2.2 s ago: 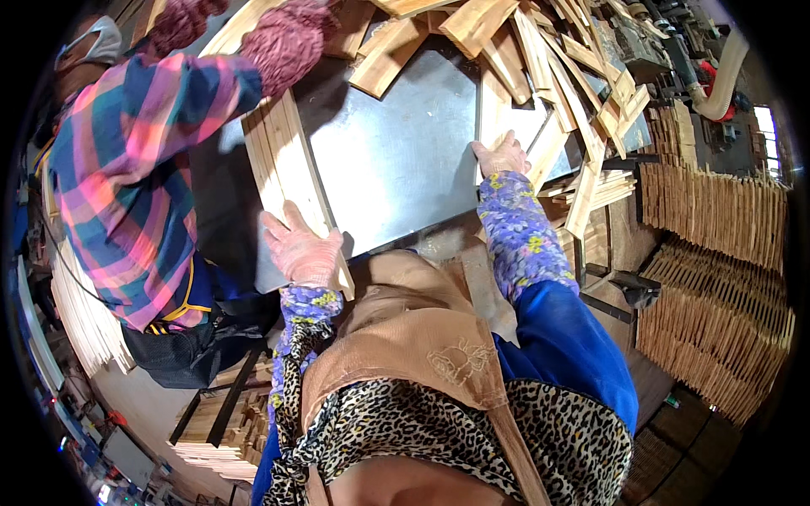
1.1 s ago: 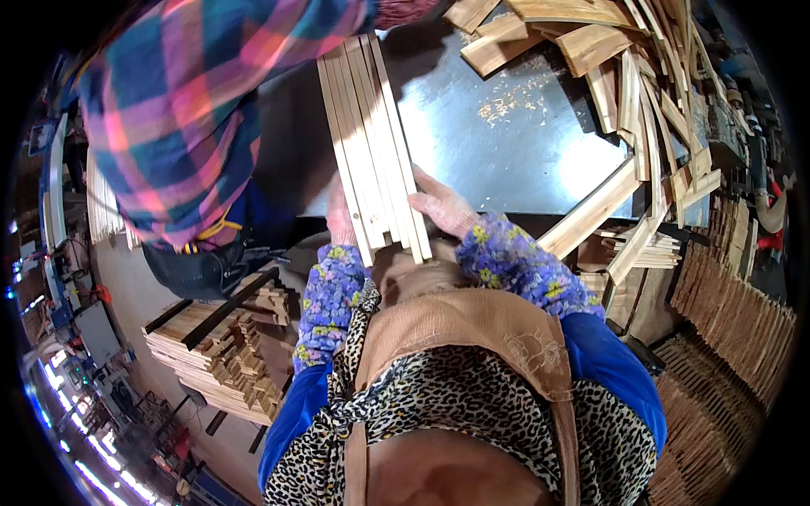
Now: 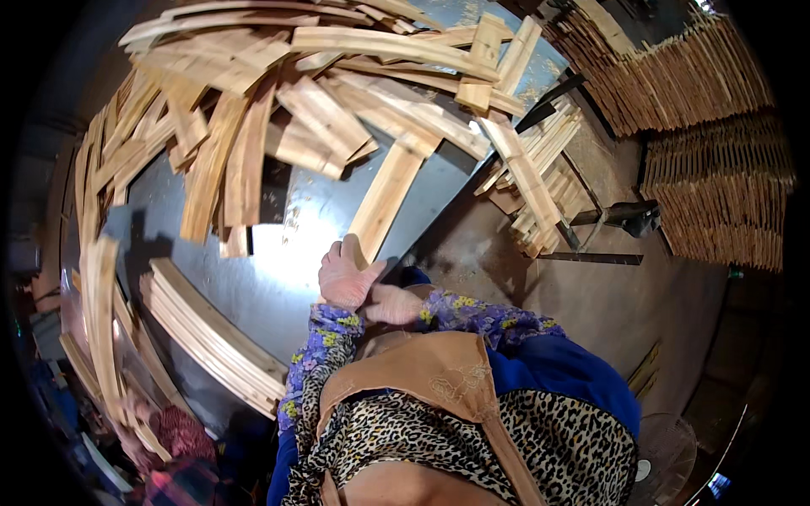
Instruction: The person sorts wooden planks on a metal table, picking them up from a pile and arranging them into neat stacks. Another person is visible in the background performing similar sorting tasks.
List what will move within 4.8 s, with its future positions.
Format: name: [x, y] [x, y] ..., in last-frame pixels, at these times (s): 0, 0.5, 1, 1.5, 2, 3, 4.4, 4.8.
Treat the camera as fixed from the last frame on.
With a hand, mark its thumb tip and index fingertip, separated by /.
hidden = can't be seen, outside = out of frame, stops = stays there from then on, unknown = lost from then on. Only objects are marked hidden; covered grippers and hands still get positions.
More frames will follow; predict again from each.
knotted wooden plank: [386, 196] [370, 253] [253, 231] [248, 298] stops
long wooden plank: [392, 46] [378, 43] [400, 131] [429, 139] [403, 130] [377, 187] [271, 320] [271, 320]
yellowish wooden plank: [481, 61] [481, 61] [481, 61] [487, 44] [430, 124] [376, 171] [199, 377] [213, 382]
long wooden plank: [521, 171] [521, 171] [521, 171] [521, 171] [521, 171] [523, 153] [508, 141] [418, 100]
left hand: [374, 268]/[344, 244] [343, 328]/[318, 303] [315, 284]/[264, 287] [428, 223]/[420, 213] [409, 196]/[403, 181] [376, 249]/[363, 235] [220, 399]/[216, 393] [232, 397]/[226, 399]
right hand: [368, 299]/[370, 276] [450, 74]/[447, 58] [487, 160]/[471, 141] [452, 90]/[441, 61] [425, 174]/[438, 140] [502, 157]/[518, 125] [520, 129]/[527, 131] [476, 138]/[473, 111]

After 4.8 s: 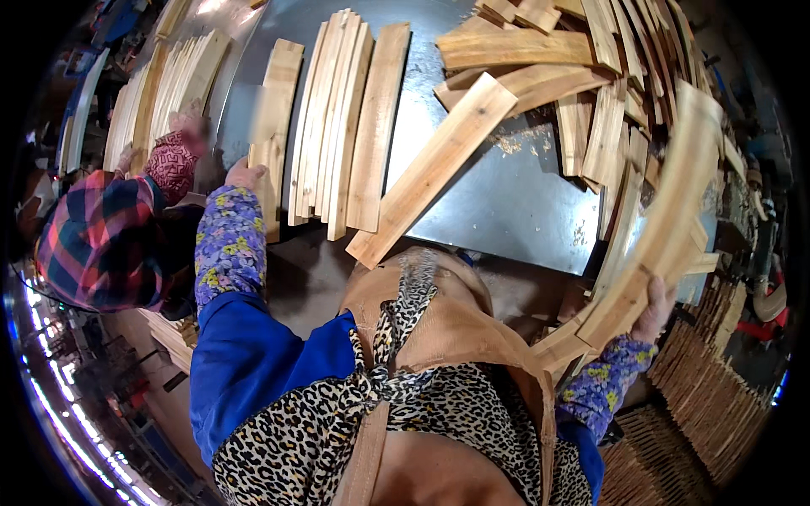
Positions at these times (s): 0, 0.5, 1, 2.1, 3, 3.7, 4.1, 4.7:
bundle of pale wooden planks: [329, 120] [329, 120] [329, 120] [333, 112] [324, 97] stops
yellowish wooden plank: [272, 133] [260, 147] [290, 91] hidden hidden hidden hidden hidden
long wooden plank: [661, 221] [386, 65] [385, 100] hidden hidden hidden hidden hidden
golden brown wooden plank: hidden hidden hidden hidden [506, 78] [421, 123] [375, 76] [375, 76]
pale wooden plank: hidden hidden hidden hidden hidden [590, 6] [527, 80] [385, 77]
left hand: [265, 160]/[256, 156] [437, 104]/[437, 90] [295, 149]/[288, 136] [343, 170]/[309, 131] [397, 107]/[374, 70] [400, 172]/[393, 173] [414, 145]/[387, 117] [374, 149]/[362, 118]
right hand: [653, 280]/[663, 265] [461, 48]/[467, 59] [393, 61]/[411, 66] [442, 181]/[459, 180] [437, 97]/[435, 96] [568, 30]/[594, 32] [495, 138]/[501, 123] [523, 2]/outside

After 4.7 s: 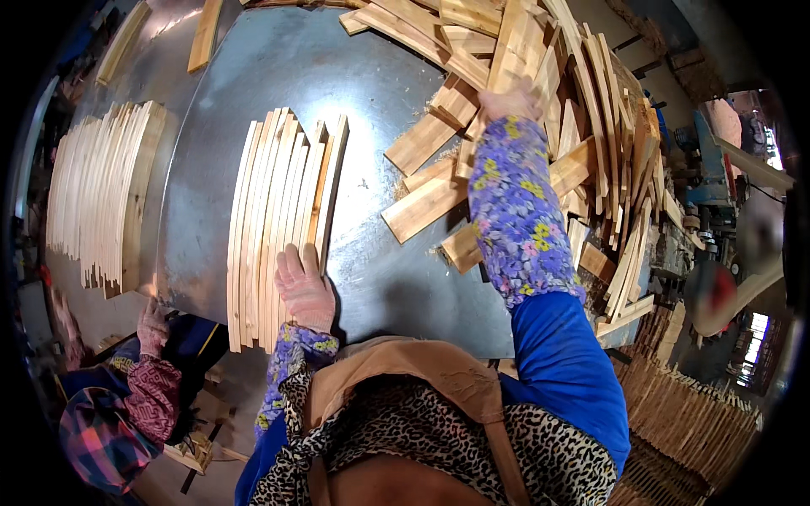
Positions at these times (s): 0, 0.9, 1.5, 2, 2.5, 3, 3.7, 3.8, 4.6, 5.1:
light wooden plank: [516, 53] [381, 235] [395, 154] [343, 170] [342, 190] [313, 230] [274, 211] [270, 198] [261, 213] hidden
yellowish wooden plank: hidden [512, 43] [413, 192] [361, 173] [355, 191] [327, 228] [283, 208] [280, 196] [271, 210] hidden
light wooden plank: hidden hidden [511, 89] [521, 61] [357, 197] [330, 230] [291, 207] [285, 197] [281, 213] hidden
reddish tan wooden plank: hidden hidden hidden hidden hidden hidden [506, 230] [506, 230] [436, 227] [234, 241]
streaked wooden plank: hidden hidden hidden hidden hidden hidden hidden hidden [563, 154] [496, 191]
left hand: [325, 276]/[311, 248] [383, 266]/[371, 257] [393, 238]/[402, 226] [345, 266]/[326, 255] [357, 270]/[327, 245] [329, 257]/[315, 236] [289, 271]/[269, 251] [299, 279]/[267, 244] [424, 268]/[419, 246] [249, 241]/[248, 227]
right hand: [481, 102]/[524, 91] [488, 107]/[526, 90] [444, 231]/[442, 223] [503, 110]/[525, 98] [390, 270]/[388, 244] [513, 121]/[531, 113] [302, 283]/[311, 251] [321, 272]/[328, 240] [528, 207]/[557, 197] [517, 239]/[521, 221]

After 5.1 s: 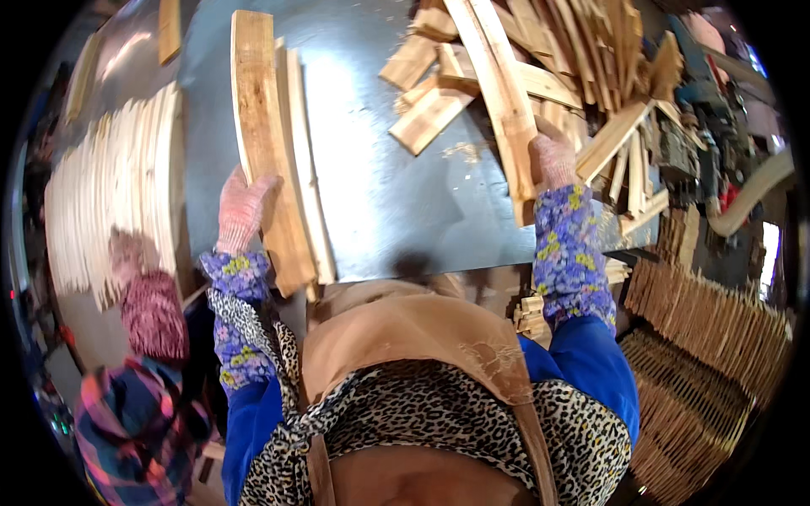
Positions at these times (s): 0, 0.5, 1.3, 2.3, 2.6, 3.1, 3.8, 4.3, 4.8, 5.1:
reddish tan wooden plank: [268, 152] [304, 159] hidden hidden hidden hidden hidden hidden hidden hidden
streaked wooden plank: [501, 95] [332, 162] hidden hidden hidden hidden hidden hidden hidden hidden
wooden plank with dark knots: [532, 81] [532, 81] [527, 86] [394, 227] [314, 218] [275, 161] [255, 172] hidden hidden hidden
tan wooden plank: hidden hidden [549, 135] [485, 220] [444, 191] [385, 168] [375, 194] [375, 194] [363, 166] [350, 163]
brown-streaked wooden plank: hidden hidden [511, 122] [511, 122] [511, 122] [511, 122] [365, 54] [246, 163] [218, 183] [218, 183]
left hand: [276, 172]/[270, 165] [333, 202]/[288, 180] [478, 88]/[470, 57] [342, 287]/[325, 285] [283, 307]/[274, 310] [281, 236]/[277, 237] [258, 237]/[258, 239] [237, 234]/[243, 224] [298, 226]/[259, 204] [353, 226]/[310, 187]
right hand: [531, 135]/[530, 121] [355, 186]/[363, 167] [536, 143]/[560, 143] [514, 285]/[530, 254] [465, 268]/[478, 233] [373, 238]/[382, 203] [357, 23]/[382, 22] [280, 131]/[289, 114] [338, 134]/[373, 107] [362, 134]/[357, 123]

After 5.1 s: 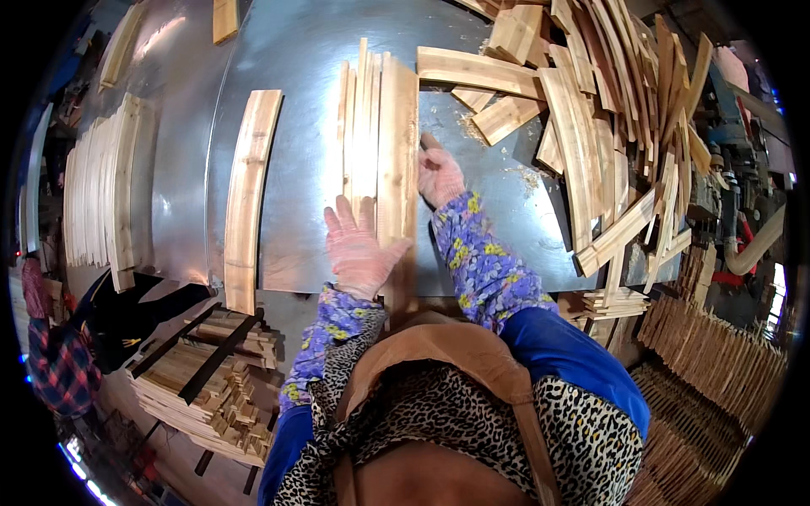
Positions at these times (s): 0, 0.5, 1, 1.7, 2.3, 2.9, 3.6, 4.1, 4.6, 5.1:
tan wooden plank: [399, 177] [459, 176] [611, 329] [606, 308] hidden hidden hidden hidden hidden hidden
bundle of pale wooden planks: [359, 145] [359, 145] [359, 145] [359, 145] [359, 145] [358, 159] [362, 165] [362, 165] [362, 165] [346, 143]
light wooden plank: hidden [608, 241] [608, 241] [611, 230] [457, 214] [380, 164] hidden hidden hidden hidden
streaked wooden plank: hidden [538, 154] [538, 154] [538, 154] [536, 140] [430, 154] [383, 165] hidden hidden hidden
yellowish wooden plank: hidden hidden hidden hidden hidden [569, 135] [566, 94] [357, 105] [313, 186] [301, 163]
long wooden plank: [481, 71] [481, 71] [481, 71] [481, 71] [481, 71] [481, 71] [481, 71] [466, 47] [465, 50] [325, 148]
left hand: [403, 246]/[359, 200] [382, 237]/[352, 195] [388, 216]/[371, 180] [587, 259]/[594, 232] [441, 292]/[408, 289] [385, 253]/[333, 221] [483, 196]/[465, 162] [350, 211]/[332, 204] [305, 232]/[307, 229] [323, 152]/[300, 121]
right hand: [419, 149]/[410, 136] [491, 178]/[472, 166] [631, 341]/[625, 335] [633, 313]/[630, 308] [555, 221]/[570, 198] [454, 242]/[459, 209] [561, 167]/[576, 145] [469, 75]/[472, 47] outside [372, 97]/[386, 91]

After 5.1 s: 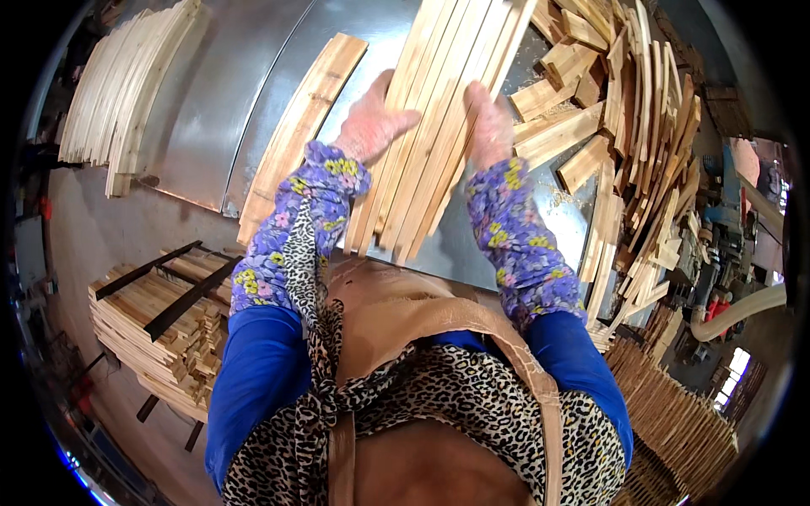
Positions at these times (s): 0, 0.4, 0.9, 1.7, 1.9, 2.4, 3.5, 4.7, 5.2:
brown-streaked wooden plank: [297, 126] [297, 126] [297, 126] [307, 108] [298, 129] stops
bundle of pale wooden planks: [437, 114] [428, 92] [409, 150] [413, 121] stops
long wooden plank: [481, 108] [510, 181] [435, 177] hidden hidden hidden hidden hidden hidden
tan wooden plank: hidden hidden [587, 166] [594, 158] [590, 161] [584, 216] [458, 159] [439, 134] [439, 134]
pale wooden plank: hidden hidden [558, 135] [558, 135] [558, 135] [562, 125] [466, 163] [444, 144] [444, 144]
long pale wooden plank: hidden hidden hidden [605, 259] [605, 259] [605, 259] [596, 253] [462, 149] [462, 149]
light wooden plank: hidden hidden hidden hidden hidden hidden hidden [614, 97] [534, 128]
left hand: [417, 112]/[394, 78] [343, 83]/[372, 23] [360, 160]/[344, 144] [302, 176]/[288, 131] [441, 146]/[418, 108] [518, 164]/[520, 127] [416, 221]/[437, 237] [539, 161]/[522, 140] [519, 195]/[503, 180]
right hand: [476, 85]/[478, 84] [481, 102]/[476, 69] [440, 165]/[436, 163] [558, 171]/[571, 173] [573, 154]/[578, 164] [549, 264]/[548, 253] [579, 270]/[581, 260] [601, 128]/[613, 122] [601, 103]/[600, 113]

